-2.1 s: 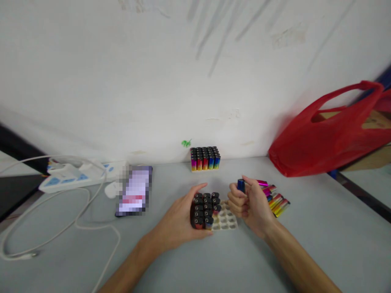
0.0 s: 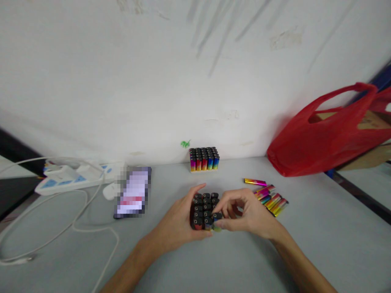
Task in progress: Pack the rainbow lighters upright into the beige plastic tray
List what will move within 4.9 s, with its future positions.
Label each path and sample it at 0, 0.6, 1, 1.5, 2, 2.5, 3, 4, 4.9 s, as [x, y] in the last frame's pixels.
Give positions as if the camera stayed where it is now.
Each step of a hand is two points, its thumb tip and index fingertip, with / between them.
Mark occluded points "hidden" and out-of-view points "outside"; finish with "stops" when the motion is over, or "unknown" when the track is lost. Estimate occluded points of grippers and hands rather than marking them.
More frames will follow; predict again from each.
pink and gold lighter: [255, 181] [255, 181] [250, 182] [248, 182] [237, 175] [246, 177] [242, 179] [240, 184] [239, 192]
right hand: [214, 228]/[216, 217] [216, 222]/[218, 214] [233, 181]/[232, 181] [251, 181]/[248, 181] [235, 175]/[236, 176] [244, 168]/[234, 170] [240, 173]/[234, 178] [240, 172]/[238, 191] [235, 181]/[243, 203]

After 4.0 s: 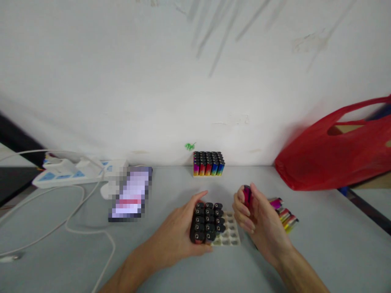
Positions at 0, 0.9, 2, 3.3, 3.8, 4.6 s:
pink and gold lighter: [247, 196] [246, 205] [248, 202] [222, 223] [216, 232] [216, 229]
left hand: [209, 251]/[209, 194] [209, 252]/[209, 194] [209, 253]/[209, 195] [207, 240]/[206, 191] [209, 240]/[205, 190] [205, 242]/[206, 192]
right hand: [248, 183]/[244, 203] [242, 193]/[249, 217] [244, 192]/[251, 215] [219, 223]/[220, 222] [214, 239]/[212, 232] [261, 206]/[270, 195]

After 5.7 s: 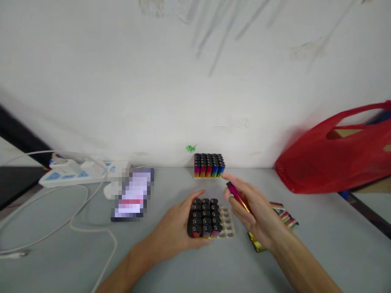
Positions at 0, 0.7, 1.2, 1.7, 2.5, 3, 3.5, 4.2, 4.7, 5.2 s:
pink and gold lighter: [238, 197] [234, 203] [236, 200] [238, 202] [236, 202] [235, 202] [234, 196] [222, 204] [222, 211] [222, 210]
silver and gold lighter: [276, 206] [276, 206] [276, 206] [276, 206] [276, 206] [276, 206] [276, 206] [276, 206] [276, 206] [268, 205]
left hand: [207, 243]/[206, 194] [205, 244]/[205, 193] [209, 245]/[201, 184] [214, 250]/[202, 186] [211, 245]/[204, 187] [211, 245]/[205, 188] stops
right hand: [229, 178]/[221, 177] [231, 184]/[219, 201] [235, 182]/[222, 195] [234, 187]/[242, 214] [233, 187]/[241, 214] [231, 191]/[239, 214] [234, 184]/[229, 202] [222, 190]/[217, 196] [224, 193]/[219, 203] [264, 198]/[262, 196]

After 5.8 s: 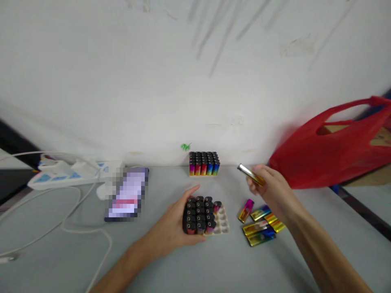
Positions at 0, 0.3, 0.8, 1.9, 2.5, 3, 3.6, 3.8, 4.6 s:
silver and gold lighter: [251, 175] [230, 184] [234, 191] [241, 192] [238, 191] [222, 196] [217, 199] stops
right hand: [249, 167]/[250, 177] [234, 182]/[225, 180] [232, 184]/[222, 185] [237, 184]/[246, 206] [236, 184]/[238, 205] [227, 187]/[219, 186] [220, 198]/[212, 196] [228, 193]/[218, 188] [239, 203]/[249, 213]

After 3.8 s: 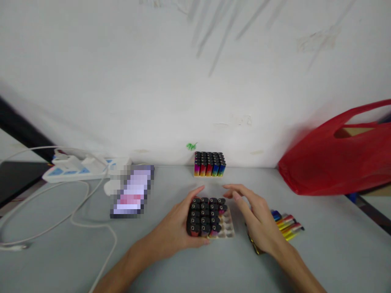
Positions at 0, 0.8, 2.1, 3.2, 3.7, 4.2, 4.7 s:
pink and gold lighter: hidden [250, 208] [246, 195] [248, 201] [239, 208] [224, 217] [225, 220]
right hand: [234, 195]/[224, 190] [244, 206]/[254, 218] [242, 185]/[241, 199] [243, 191]/[250, 214] [237, 193]/[228, 200] [221, 212]/[217, 215] [222, 214]/[223, 219]

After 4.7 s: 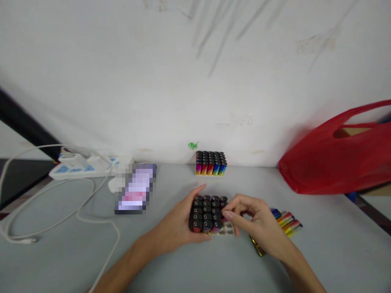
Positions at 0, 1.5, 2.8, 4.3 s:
blue rainbow lighter: [276, 213] [253, 206] [248, 198] [243, 195]
right hand: [223, 211]/[224, 216] [246, 204]/[251, 201] [246, 185]/[251, 210] [244, 184]/[237, 199]

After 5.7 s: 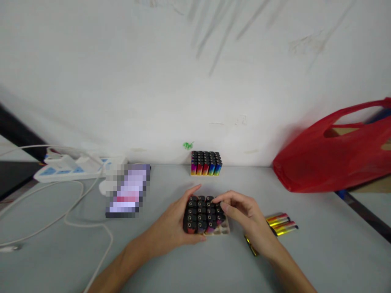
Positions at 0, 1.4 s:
right hand: [220, 202]/[213, 205] [256, 255]/[269, 245]

